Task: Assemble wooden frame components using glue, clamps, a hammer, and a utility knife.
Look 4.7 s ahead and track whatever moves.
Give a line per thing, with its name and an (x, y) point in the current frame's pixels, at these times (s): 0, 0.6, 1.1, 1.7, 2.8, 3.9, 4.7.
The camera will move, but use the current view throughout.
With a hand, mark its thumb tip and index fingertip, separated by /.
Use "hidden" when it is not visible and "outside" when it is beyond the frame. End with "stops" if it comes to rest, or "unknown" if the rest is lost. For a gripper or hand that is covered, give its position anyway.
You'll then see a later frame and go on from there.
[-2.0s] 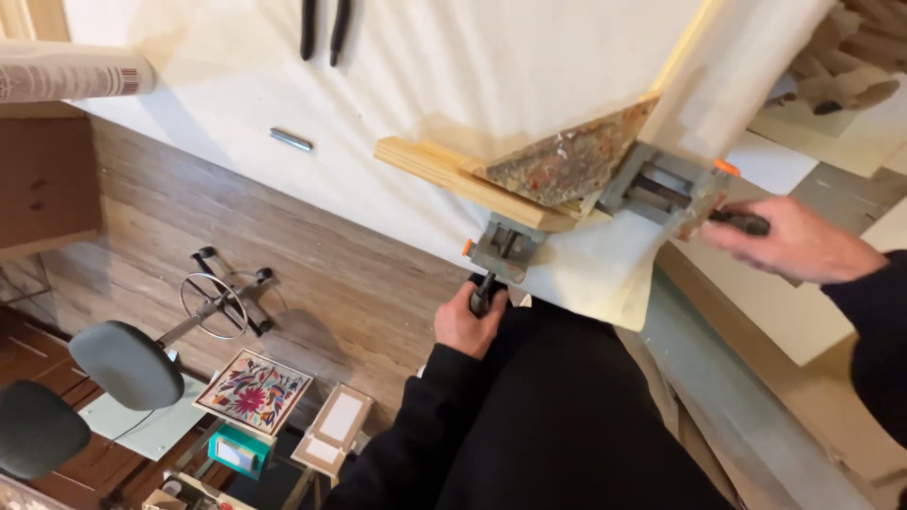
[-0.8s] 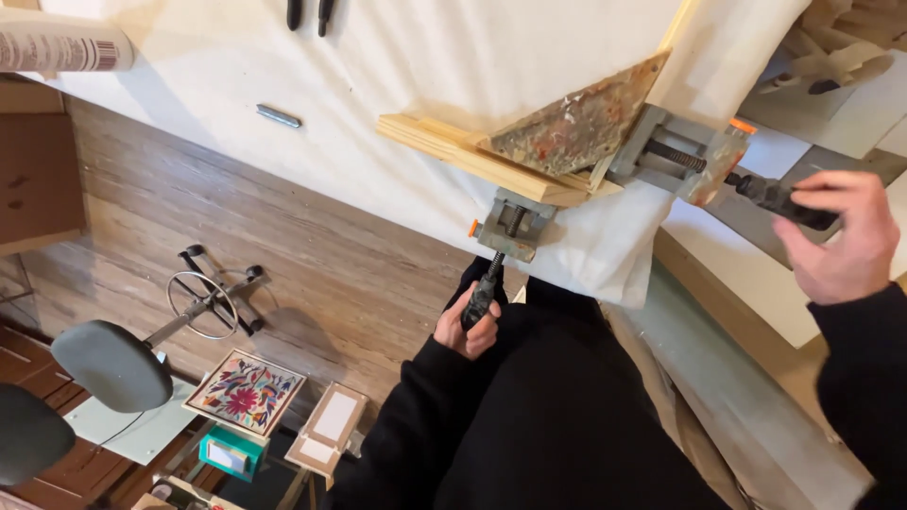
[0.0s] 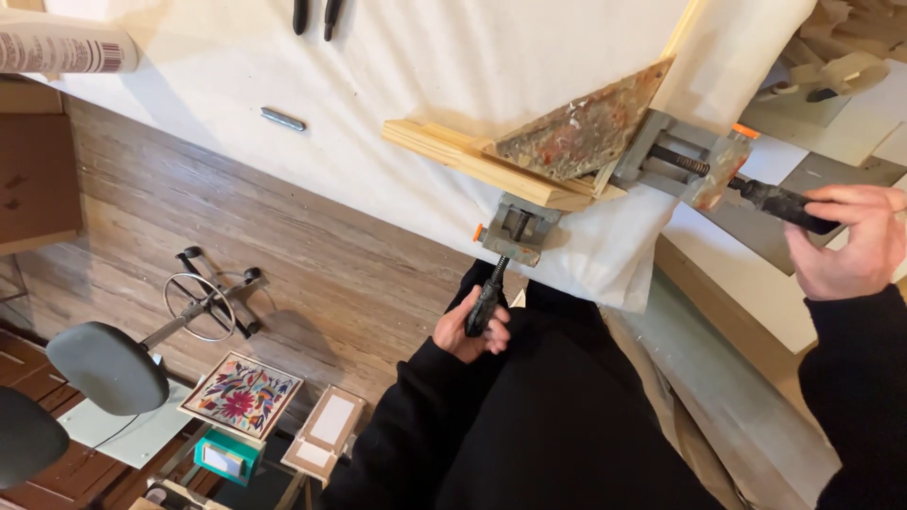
paint-stained triangular plate: (588, 132) (598, 110) (573, 48) (577, 23) stops
L-shaped wooden frame corner: (666, 64) (666, 64) (666, 64) (662, 116) outside (152, 60) (252, 45)
black clamp screw handle: (483, 306) (501, 300) (518, 293) stops
black clamp screw handle: (789, 207) outside stops
left hand: (470, 288)/(502, 317) (578, 184)/(561, 90) (568, 113)/(542, 21) (540, 196)/(573, 155) outside (170, 172)/(142, 160) (249, 152)/(228, 147)
right hand: (790, 213)/(823, 217) (812, 228)/(876, 197) (753, 105)/(777, 93) (714, 21)/(711, 0) outside (407, 286)/(417, 297) (364, 311)/(369, 309)

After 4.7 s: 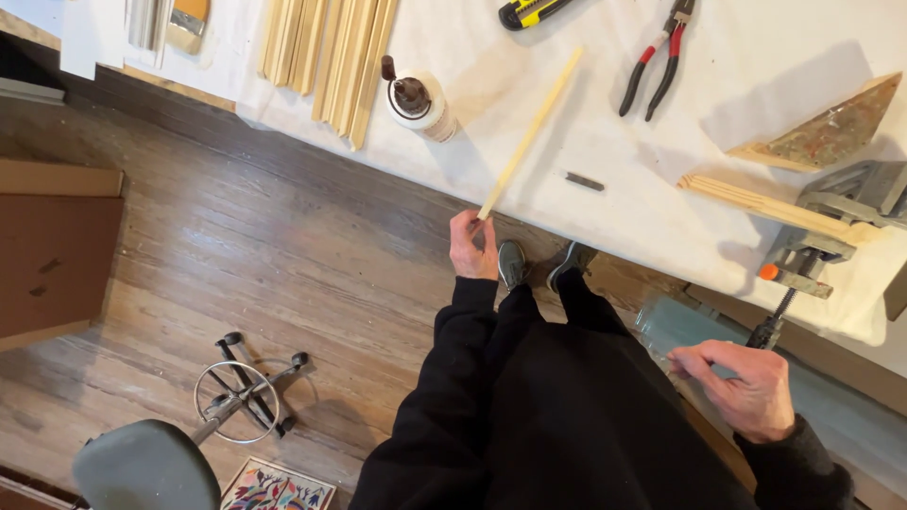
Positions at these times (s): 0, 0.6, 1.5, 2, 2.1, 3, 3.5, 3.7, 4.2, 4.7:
L-shaped wooden frame corner: (531, 132) (527, 124) (552, 129) stops
yellow and black utility knife: (533, 10) (533, 10) (533, 10) outside outside outside (899, 316) (873, 318) outside outside
left hand: (490, 218)/(477, 212) (501, 214)/(481, 206) (682, 204)/(669, 137) (542, 7)/outside (611, 45)/outside (836, 249)/(877, 225) (840, 248)/(877, 226) (846, 246)/(884, 223) (837, 245)/(873, 224) (832, 248)/(870, 227)
right hand: (683, 355)/(679, 354) (676, 344)/(659, 338) (789, 331)/(785, 299) (873, 373)/(861, 360) outside (900, 266)/outside (864, 285)/(889, 253) (852, 292)/(867, 252) (871, 269)/(893, 244) (869, 275)/(890, 250)

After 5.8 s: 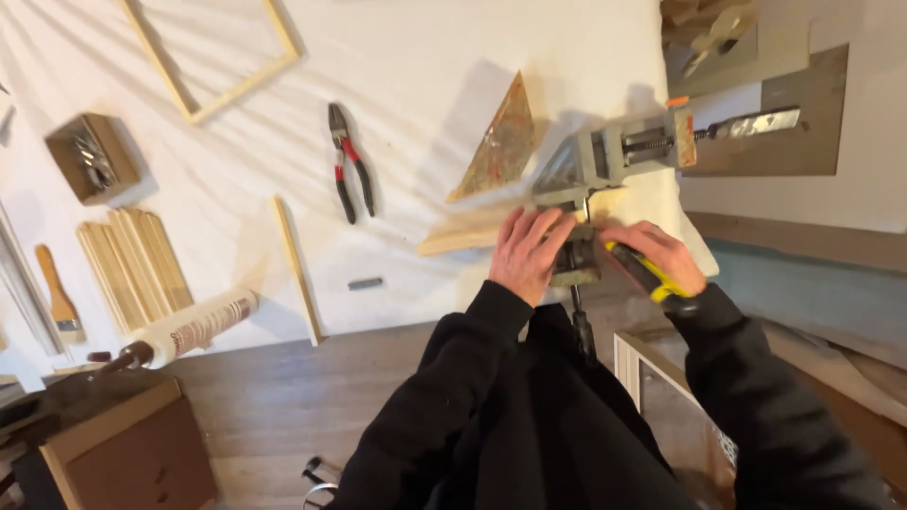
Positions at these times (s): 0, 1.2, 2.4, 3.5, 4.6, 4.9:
yellow and black utility knife: (645, 272) (308, 204) (188, 171) stops
pair of mitred wooden strips: hidden hidden (133, 303) outside (102, 256) (91, 256)
left hand: (554, 244)/(571, 211) (237, 429)/(260, 426) (136, 293)/(130, 301) (41, 305)/(37, 299) (117, 266)/(108, 273) (98, 271)/(90, 275)
right hand: (621, 247)/(611, 222) (265, 232)/(261, 199) (140, 277)/(141, 260) (85, 374)/(70, 344) (242, 384)/(238, 350) (261, 381)/(251, 348)

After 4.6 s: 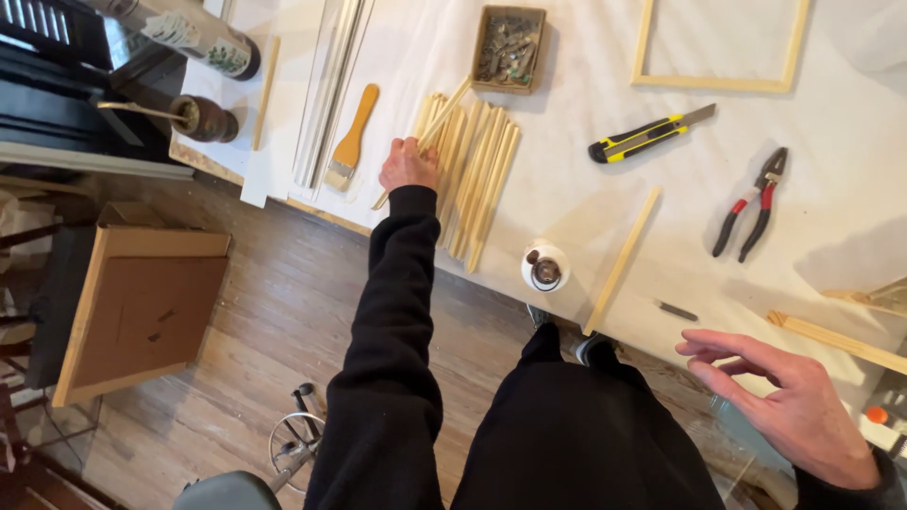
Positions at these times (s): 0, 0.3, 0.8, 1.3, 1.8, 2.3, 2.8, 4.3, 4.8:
pair of mitred wooden strips: (429, 135) (435, 130) (598, 219) (790, 290) outside outside outside outside outside
left hand: (433, 150)/(420, 151) (427, 146)/(417, 144) (629, 302)/(612, 285) (789, 412)/(800, 345) outside outside outside outside outside
right hand: (696, 371)/(689, 333) (723, 381)/(715, 341) (655, 390)/(671, 327) outside outside outside outside outside outside/(878, 474)

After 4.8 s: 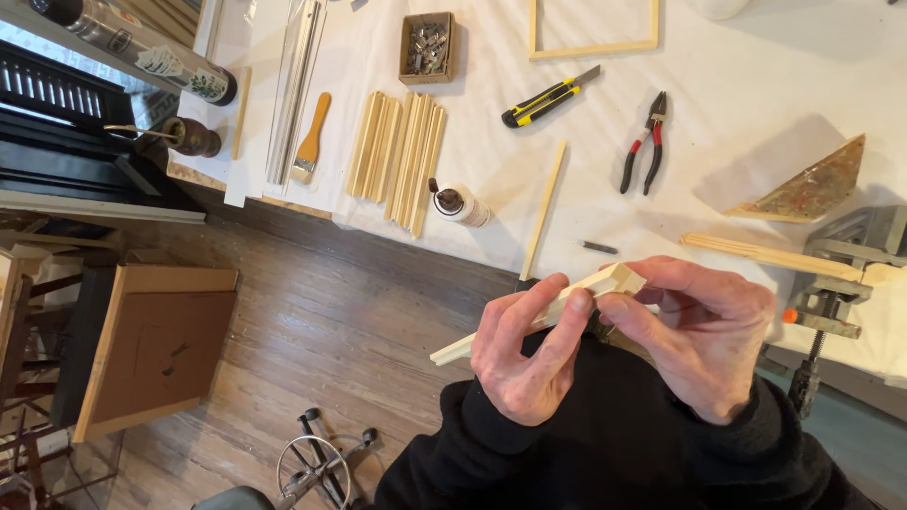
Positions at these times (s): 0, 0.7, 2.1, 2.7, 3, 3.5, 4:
white glue bottle with brown nozzle: (459, 204) (459, 204) (615, 145) (628, 197) (628, 196) (631, 189) (625, 180)
pair of mitred wooden strips: (546, 312) (415, 349) (381, 399) (439, 359) (441, 356) (442, 353) (436, 344)
left hand: (574, 308)/(584, 290) (442, 338)/(435, 320) (407, 367)/(392, 346) (479, 355)/(476, 322) (483, 354)/(485, 316) (488, 346)/(485, 307) (481, 338)/(480, 299)
right hand: (613, 301)/(625, 265) (535, 223)/(479, 257) (691, 122)/(638, 89) (699, 182)/(651, 143) (696, 176)/(649, 140) (695, 176)/(650, 137) (675, 162)/(639, 126)

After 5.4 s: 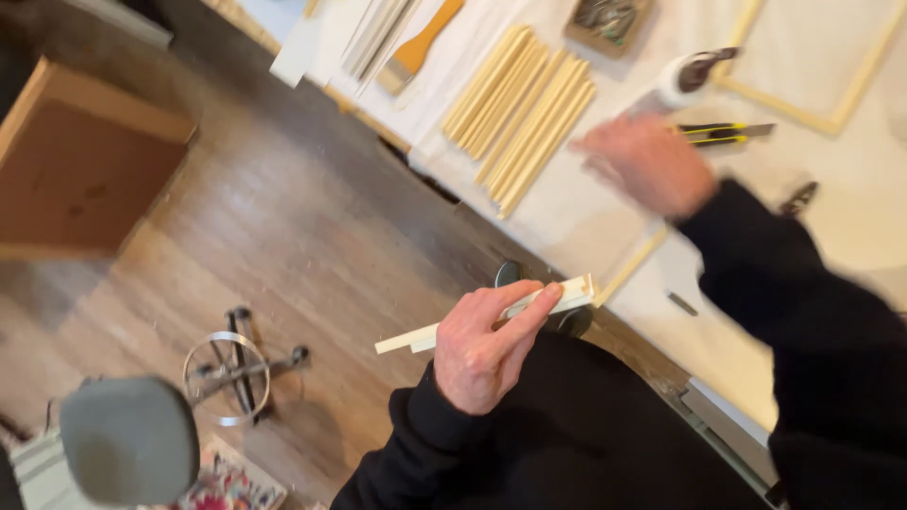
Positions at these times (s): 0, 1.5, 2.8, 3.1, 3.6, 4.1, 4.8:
pair of mitred wooden strips: (489, 315) (804, 483) (809, 481) (828, 497) (848, 507) outside outside
left hand: (539, 320)/(557, 285) outside (813, 498)/outside outside outside outside outside
right hand: (602, 165)/(589, 148) outside outside outside outside outside outside

